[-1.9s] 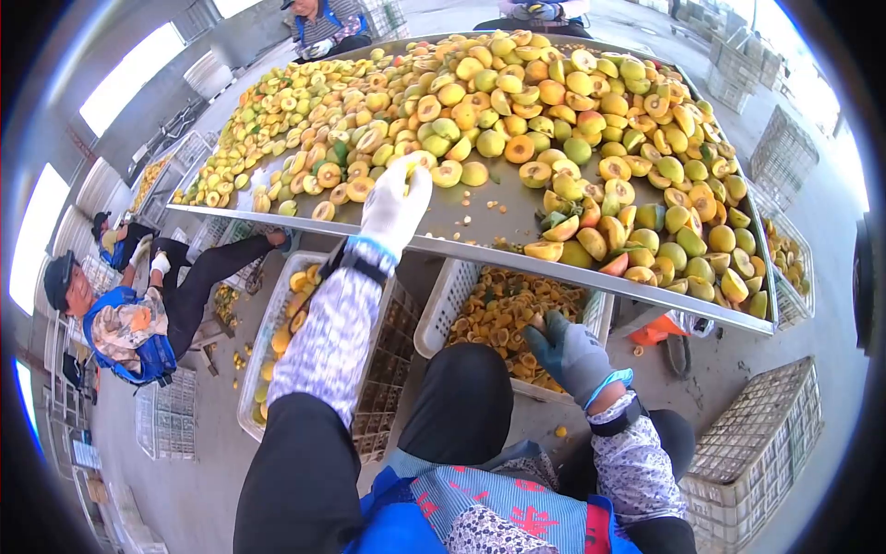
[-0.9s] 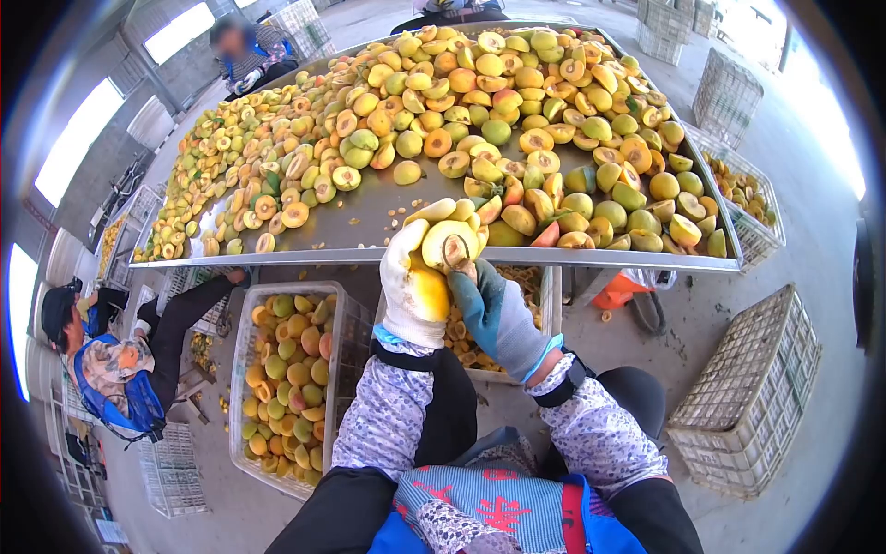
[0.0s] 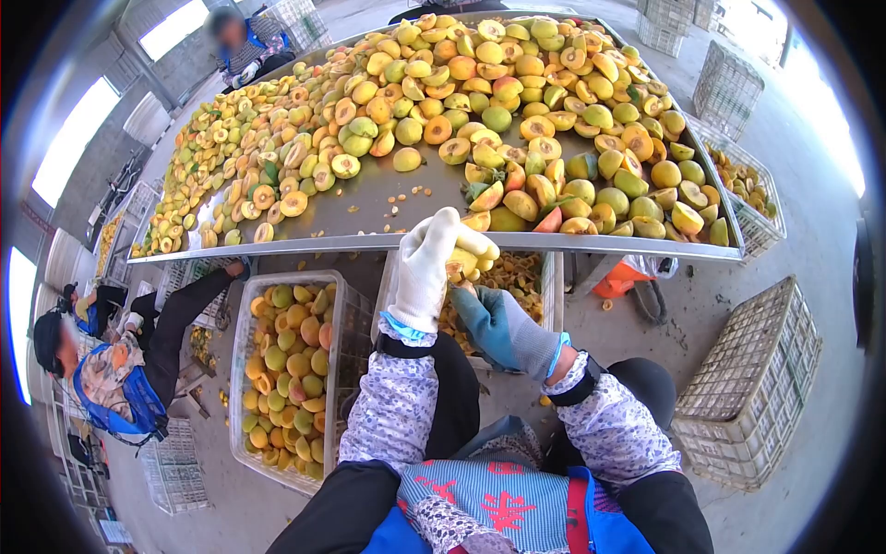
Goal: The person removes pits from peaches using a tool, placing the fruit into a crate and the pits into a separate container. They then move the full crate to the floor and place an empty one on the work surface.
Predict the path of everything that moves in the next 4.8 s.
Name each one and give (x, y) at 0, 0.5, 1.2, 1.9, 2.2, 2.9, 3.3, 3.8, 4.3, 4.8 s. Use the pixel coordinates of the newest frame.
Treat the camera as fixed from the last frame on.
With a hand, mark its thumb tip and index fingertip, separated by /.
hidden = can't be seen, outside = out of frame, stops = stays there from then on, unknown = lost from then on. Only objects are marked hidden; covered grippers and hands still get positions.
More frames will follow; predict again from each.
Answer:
small metal pitting tool: (464, 287) hidden hidden hidden (484, 291) (493, 235) (487, 240) (488, 258) (501, 268) (503, 269)
yellow peach half: (462, 260) (469, 253) (285, 437) hidden hidden hidden hidden hidden hidden hidden
yellow-orange peach half: (454, 151) (454, 151) (454, 151) (454, 151) (461, 145) (479, 208) (479, 223) (483, 238) (499, 246) (502, 249)
left hand: (446, 205)/(473, 243) (423, 210)/(455, 226) (295, 446)/(271, 431) (386, 196)/(378, 181) (467, 148)/(445, 136) (468, 187)/(481, 181) (434, 189)/(483, 184) (448, 205)/(491, 206) (474, 209)/(510, 215) (481, 220)/(512, 218)
right hand: (454, 288)/(455, 324) (487, 297)/(480, 306) (485, 322)/(491, 308) (483, 308)/(498, 307) (485, 302)/(494, 298) (483, 247)/(484, 252) (483, 254)/(486, 255) (475, 268)/(468, 268) (493, 277)/(487, 276) (494, 277)/(485, 279)

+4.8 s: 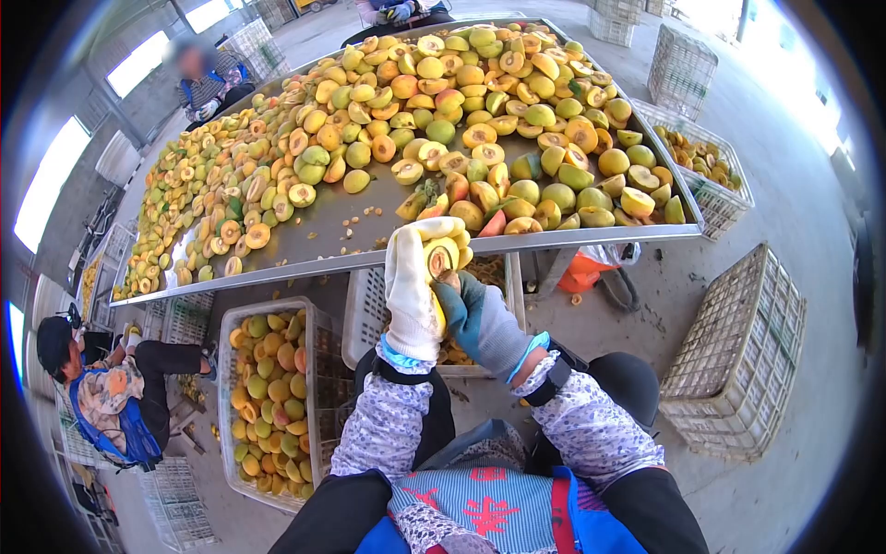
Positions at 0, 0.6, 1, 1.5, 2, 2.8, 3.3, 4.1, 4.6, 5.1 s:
small metal pitting tool: (447, 277) (432, 291) (424, 297) (425, 284) (405, 299) (441, 288) (459, 282) (457, 243) (448, 252) (431, 264)
yellow-orange peach half: (439, 258) (431, 272) (429, 282) (426, 274) (397, 280) hidden hidden hidden hidden hidden
peach half with leafy stem: (413, 205) (413, 205) (413, 205) (413, 205) (413, 205) (413, 205) (413, 205) (437, 215) (434, 235) (430, 251)
left hand: (413, 233)/(445, 228) (403, 222)/(451, 250) (420, 224)/(453, 275) (396, 220)/(451, 262) (353, 232)/(389, 246) (302, 479)/(289, 463) (388, 189)/(373, 195) (416, 196)/(430, 175) (426, 218)/(427, 194) (393, 210)/(439, 222)
right hand: (438, 286)/(432, 288) (434, 296)/(444, 343) (429, 298)/(441, 344) (433, 291)/(441, 336) (410, 307)/(425, 354) (450, 285)/(450, 273) (455, 291)/(471, 291) (448, 258)/(443, 250) (438, 264)/(441, 265) (431, 278)/(428, 307)

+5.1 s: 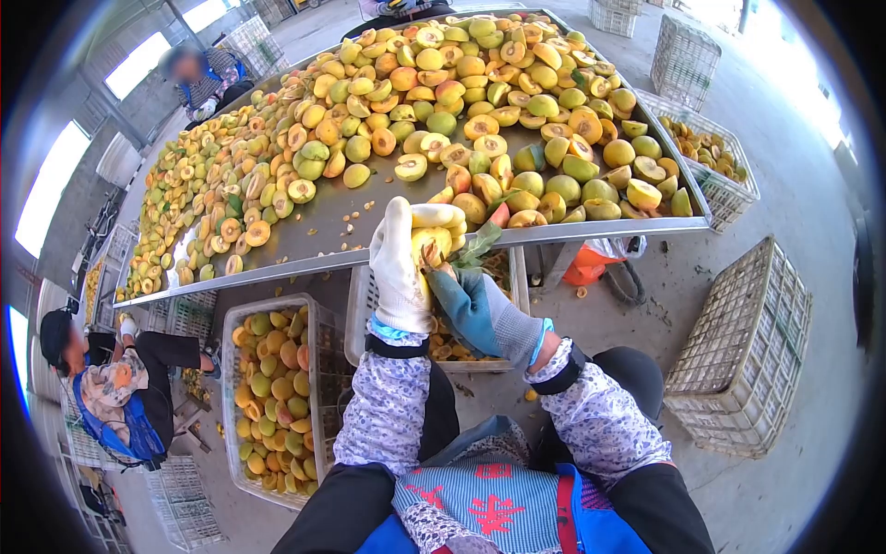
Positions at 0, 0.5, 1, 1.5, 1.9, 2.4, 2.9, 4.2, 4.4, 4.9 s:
small metal pitting tool: (432, 259) (421, 278) (430, 292) (447, 313) hidden hidden hidden (447, 239) (441, 246) (435, 261)
peach half with leafy stem: (431, 247) (421, 269) (443, 274) (380, 231) (295, 348) (272, 465) hidden hidden hidden hidden
pale yellow-green peach half: (410, 168) (410, 168) (410, 168) (410, 168) (410, 168) (410, 168) (410, 168) (431, 210) (428, 226) (423, 243)
left hand: (391, 205)/(439, 216) (405, 215)/(439, 259) (447, 223)/(465, 268) (341, 210)/(378, 190) (281, 331)/(287, 318) (283, 465)/(272, 458) (284, 463)/(266, 457) (429, 216)/(420, 179) (396, 205)/(417, 184) (378, 211)/(416, 211)
right hand: (432, 274)/(430, 304) (437, 288)/(444, 336) (433, 296)/(446, 338) (446, 327)/(459, 316) (459, 319)/(474, 311) (445, 331)/(456, 319) (448, 339)/(458, 331) (442, 256)/(450, 258) (437, 262)/(440, 264) (431, 277)/(432, 278)

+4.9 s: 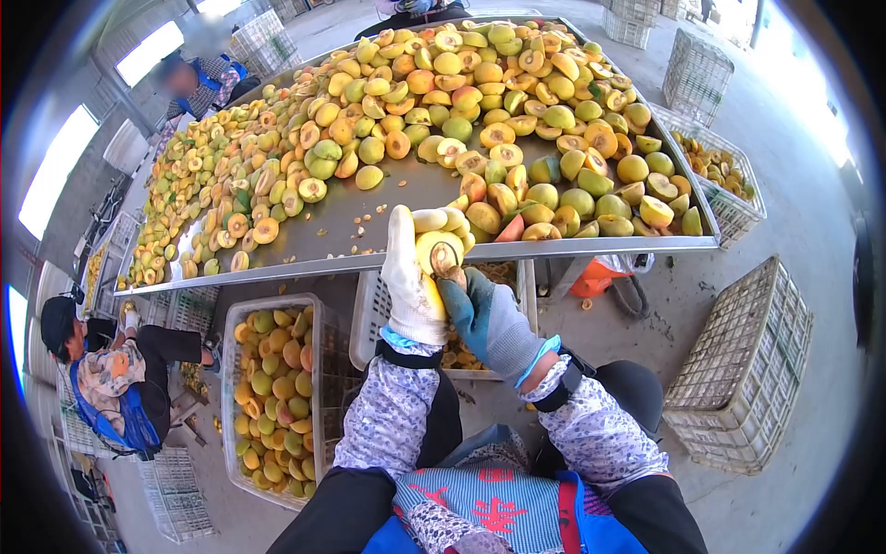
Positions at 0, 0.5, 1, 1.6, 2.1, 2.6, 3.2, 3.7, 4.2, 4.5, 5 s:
small metal pitting tool: (450, 270) (437, 287) (426, 299) (454, 310) (468, 300) (466, 252) (459, 266) (447, 273) hidden hidden hidden
pale yellow-green peach half: (439, 252) (439, 271) (418, 268) hidden hidden hidden hidden hidden hidden hidden hidden
red-blushed orange peach half: (451, 211) (451, 211) (451, 211) (451, 211) (457, 193) (445, 216) (444, 246) (444, 254) (467, 252) (448, 261) (242, 357)
left hand: (395, 218)/(434, 220) (414, 210)/(443, 259) (383, 211)/(413, 244) (280, 421)/(264, 407) (469, 209)/(457, 185) (425, 184)/(464, 187) (409, 208)/(449, 208) (404, 212)/(446, 222) (433, 218)/(464, 247) (415, 213)/(453, 241) (233, 345)/(248, 349)
right hand: (445, 286)/(446, 288) (443, 297)/(448, 343) (436, 313)/(443, 351) (452, 319)/(463, 317) (466, 310)/(478, 312) (461, 264)/(470, 265) (452, 280)/(455, 277) (442, 289)/(435, 302) (457, 283)/(463, 333) (460, 280)/(451, 319) (468, 319)/(480, 314)

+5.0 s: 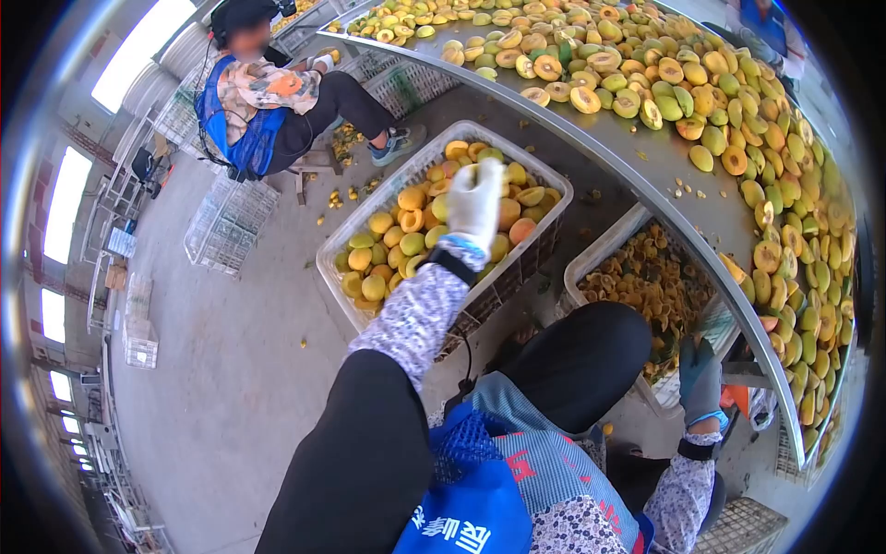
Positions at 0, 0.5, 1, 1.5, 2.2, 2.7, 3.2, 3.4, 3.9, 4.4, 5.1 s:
small metal pitting tool: hidden hidden hidden (738, 336) (772, 322) (761, 320) (758, 325) (754, 333) (726, 312) (715, 323) (700, 336)
orange peach half: (767, 256) (767, 256) (767, 256) (777, 246) (776, 301) (762, 299) (763, 304) (764, 313) (745, 271) (424, 154) hidden
left hand: (492, 161)/(499, 178) (396, 198)/(390, 192) (750, 204)/(753, 187) (770, 261)/(770, 236) (794, 270)/(796, 276) (777, 255)/(784, 275) (786, 261)/(786, 287) (792, 273)/(787, 302) (758, 213)/(773, 250) (440, 145)/(426, 143) (766, 197)/(782, 182)
right hand: (687, 343)/(691, 347) (658, 335)/(664, 337) (694, 339)/(694, 343) (734, 346)/(732, 351) (767, 326)/(758, 334) (759, 325)/(739, 318) (756, 327)/(726, 348) (754, 332)/(723, 353) (720, 332)/(699, 361) (676, 340)/(680, 344) (697, 347)/(698, 347)

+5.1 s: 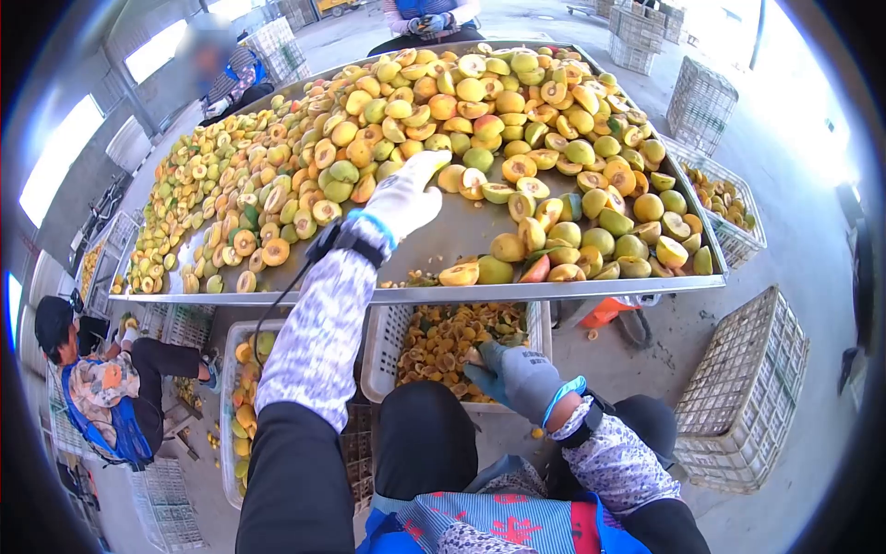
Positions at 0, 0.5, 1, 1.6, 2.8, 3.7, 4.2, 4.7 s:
small metal pitting tool: (472, 356) (487, 329) (497, 295) (494, 315) (487, 345) hidden hidden hidden
pale yellow peach half with leaf: (472, 183) (420, 189) (482, 273) (487, 292) (499, 320) (399, 360) (246, 458) hidden
left hand: (433, 190)/(443, 156) (440, 182)/(432, 175) (452, 244)/(485, 232) (445, 258)/(492, 252) (508, 276)/(521, 314) (411, 357)/(386, 314) (251, 451)/(238, 446) (313, 306)/(310, 287)
right hand: (475, 368)/(481, 363) (486, 339)/(494, 341) (491, 309)/(488, 310) (484, 328)/(475, 323) (492, 347)/(498, 393) (479, 348)/(492, 340) (475, 360)/(479, 349) (470, 363)/(484, 360)

